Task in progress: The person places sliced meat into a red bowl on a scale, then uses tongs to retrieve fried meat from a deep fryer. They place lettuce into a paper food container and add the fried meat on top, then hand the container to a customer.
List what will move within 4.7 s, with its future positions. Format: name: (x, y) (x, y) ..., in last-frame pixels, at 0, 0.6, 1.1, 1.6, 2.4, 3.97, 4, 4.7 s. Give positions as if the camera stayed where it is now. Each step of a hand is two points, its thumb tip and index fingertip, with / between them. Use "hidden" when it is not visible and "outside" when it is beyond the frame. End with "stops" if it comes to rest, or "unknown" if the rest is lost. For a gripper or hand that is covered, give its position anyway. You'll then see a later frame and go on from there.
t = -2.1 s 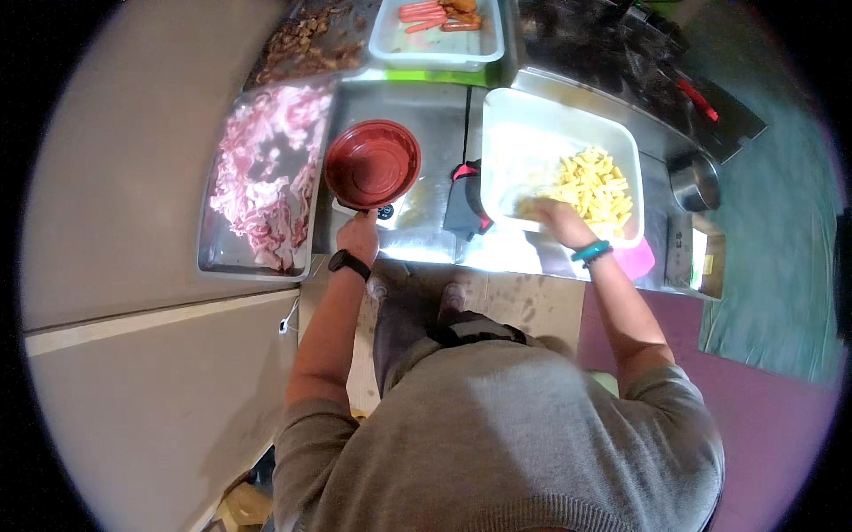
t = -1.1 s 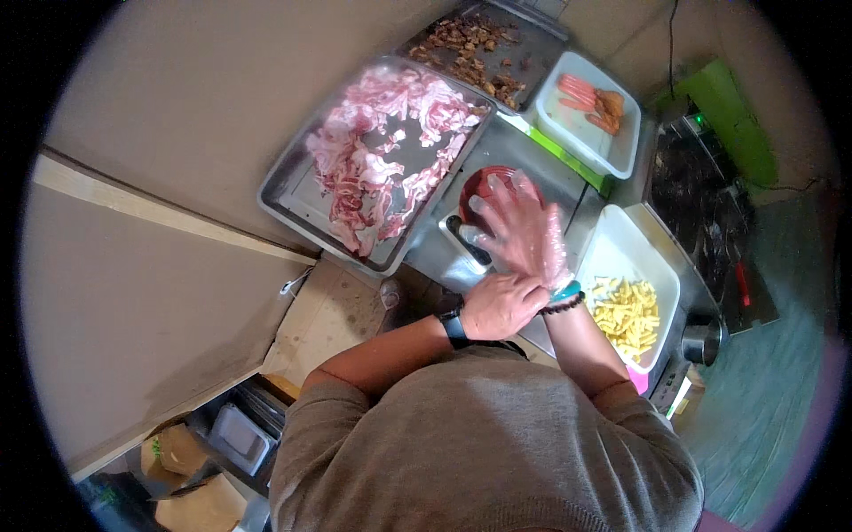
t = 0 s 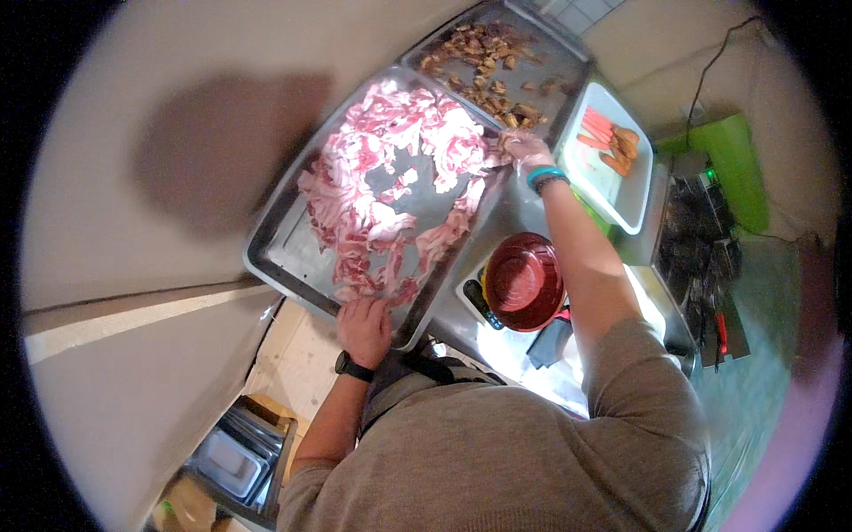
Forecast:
portion of sliced meat: (459, 149) (456, 155) (390, 211) (384, 232) (551, 227) (517, 291) stops
clear plastic glove: (522, 146) (475, 148) (405, 205) (399, 227) (566, 221) (552, 263) (544, 261) (437, 262)
left hand: (384, 313)/(382, 303) (384, 314)/(383, 304) (385, 311)/(382, 307) (386, 313)/(383, 311) (385, 308)/(381, 306) outside outside (417, 514)/(449, 502)
right hand: (503, 144)/(497, 140) (452, 153)/(469, 129) (388, 215)/(385, 190) (371, 237)/(382, 205) (566, 200)/(536, 188) (517, 262)/(517, 229) (509, 265)/(505, 233) (408, 267)/(405, 262)

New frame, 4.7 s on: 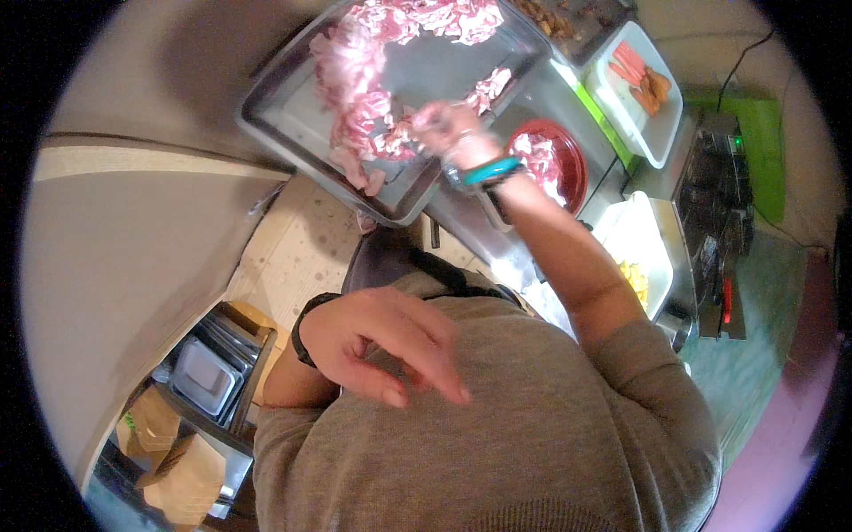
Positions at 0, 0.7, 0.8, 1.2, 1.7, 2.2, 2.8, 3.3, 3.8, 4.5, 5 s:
red plastic bowl with yellow outside: (545, 166) (545, 166) (545, 166) (545, 166) (545, 166) (537, 176) (609, 159) (743, 191) (674, 122) (524, 149) (525, 151)
portion of sliced meat: (538, 162) (538, 162) (538, 162) (538, 162) (538, 162) (535, 172) (620, 163) (668, 193) (698, 216) (687, 209) (687, 209)
clear plastic glove: (450, 133) (628, 187) (627, 191) (643, 161) (584, 130) (584, 209) (662, 286) (685, 272) (657, 258) (615, 257) (574, 247)
wire fryer basket with black handle: (702, 186) (702, 186) (702, 186) (702, 186) (702, 186) (702, 186) (702, 186) (712, 219) (696, 198) (702, 205) (702, 205)
left hand: (396, 414)/(443, 401) (481, 250)/(497, 235) (480, 232)/(494, 214) (468, 175)/(478, 154) (441, 175)/(442, 160) (494, 173)/(486, 157) (591, 157)/(596, 133) (737, 182)/(766, 197) (675, 139)/(694, 108) (552, 200)/(550, 149) (554, 221)/(550, 211)
right hand: (418, 128)/(416, 124) (622, 169)/(621, 162) (621, 173)/(619, 168) (649, 128)/(639, 108) (580, 112)/(573, 79) (569, 198)/(574, 196) (693, 286)/(681, 260) (717, 273)/(717, 268) (687, 255)/(677, 244) (639, 276)/(625, 238) (651, 276)/(623, 244)

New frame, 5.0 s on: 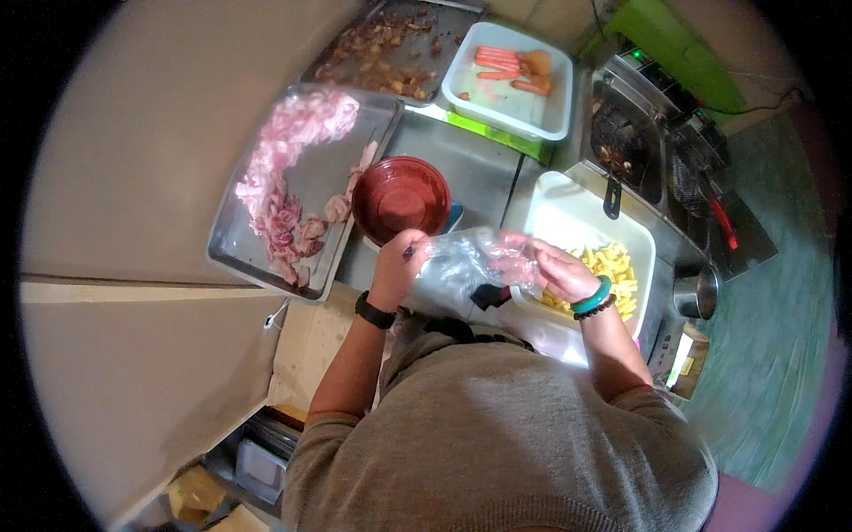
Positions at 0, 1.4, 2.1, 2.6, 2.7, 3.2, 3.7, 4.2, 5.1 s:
portion of sliced meat: (616, 157) (616, 157) (616, 157) (616, 157) (616, 157) (617, 137) stops
clear plastic glove: (473, 263) (486, 174) stops
metal tongs with red handle: (714, 205) (714, 205) (709, 203) (743, 181) (708, 179) (636, 169) (637, 170) (634, 168) (646, 183)
left hand: (430, 250)/(427, 243) (410, 282)/(406, 252) (470, 295)/(478, 272) stops
right hand: (541, 252)/(504, 236) (525, 231)/(527, 194) (710, 216)/(719, 221) (746, 215)/(754, 217) (722, 211)/(729, 207) (653, 194)/(660, 192) (649, 195)/(659, 195) (647, 188)/(657, 191) (670, 205)/(678, 203)

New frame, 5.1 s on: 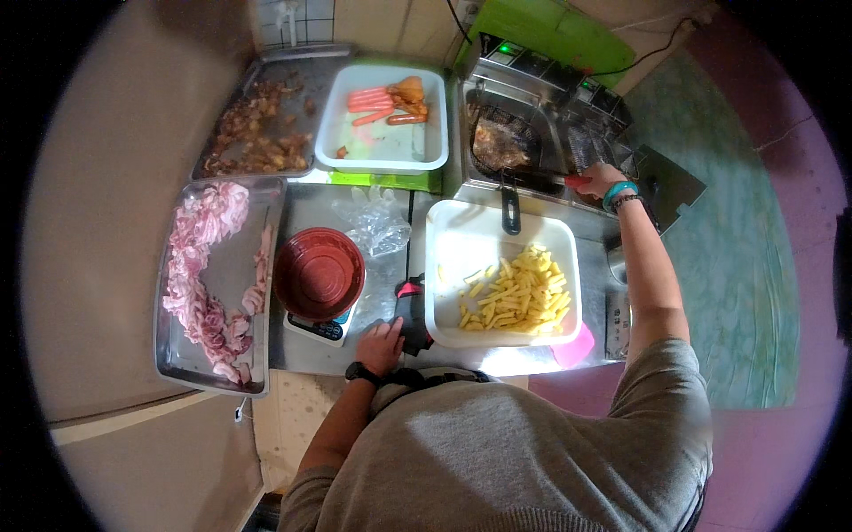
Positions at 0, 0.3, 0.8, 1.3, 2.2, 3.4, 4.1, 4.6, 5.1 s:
metal tongs with red handle: (546, 176) (525, 165) (521, 160) (548, 163) (559, 166) (528, 163) (550, 159) (550, 169) (534, 166)
right hand: (575, 190)/(585, 183) (540, 184)/(554, 182) (546, 177)/(556, 174) (584, 175)/(595, 175) (586, 177)/(597, 177) (549, 183)/(559, 178) (566, 175)/(577, 173) (585, 180)/(591, 172) (556, 181)/(560, 175)

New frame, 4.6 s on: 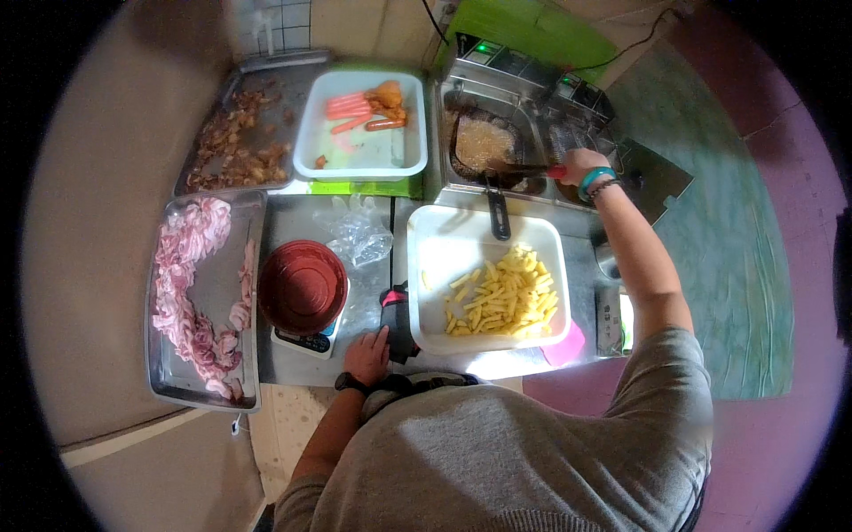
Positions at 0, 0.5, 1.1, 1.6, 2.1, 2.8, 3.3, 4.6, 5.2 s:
metal tongs with red handle: (530, 169) (514, 167) (508, 148) (534, 164) (528, 165) (522, 162) (528, 166) (527, 162) (523, 170)
right hand: (567, 178)/(573, 169) (538, 180)/(541, 174) (530, 173)/(539, 168) (569, 174)/(576, 174) (558, 178)/(566, 172) (539, 177)/(547, 171) (556, 175)/(571, 172) (557, 182)/(563, 175) (548, 185)/(552, 179)

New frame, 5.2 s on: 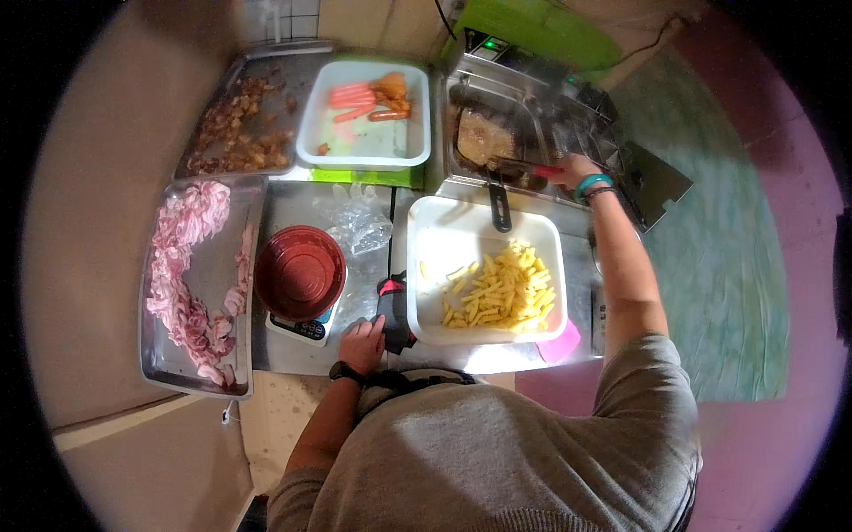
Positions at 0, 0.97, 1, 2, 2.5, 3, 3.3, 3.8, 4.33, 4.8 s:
metal tongs with red handle: (526, 166) (530, 168) (532, 169) (505, 158) (532, 158) (561, 180) (562, 183) (554, 170) (552, 171) (545, 174)
right hand: (550, 182)/(555, 176) (550, 181)/(556, 175) (557, 181)/(560, 174) (524, 178)/(537, 179) (562, 186)/(571, 182) (587, 205)/(594, 193) (584, 208)/(593, 194) (581, 211)/(590, 195) (575, 216)/(586, 201) (570, 213)/(578, 200)

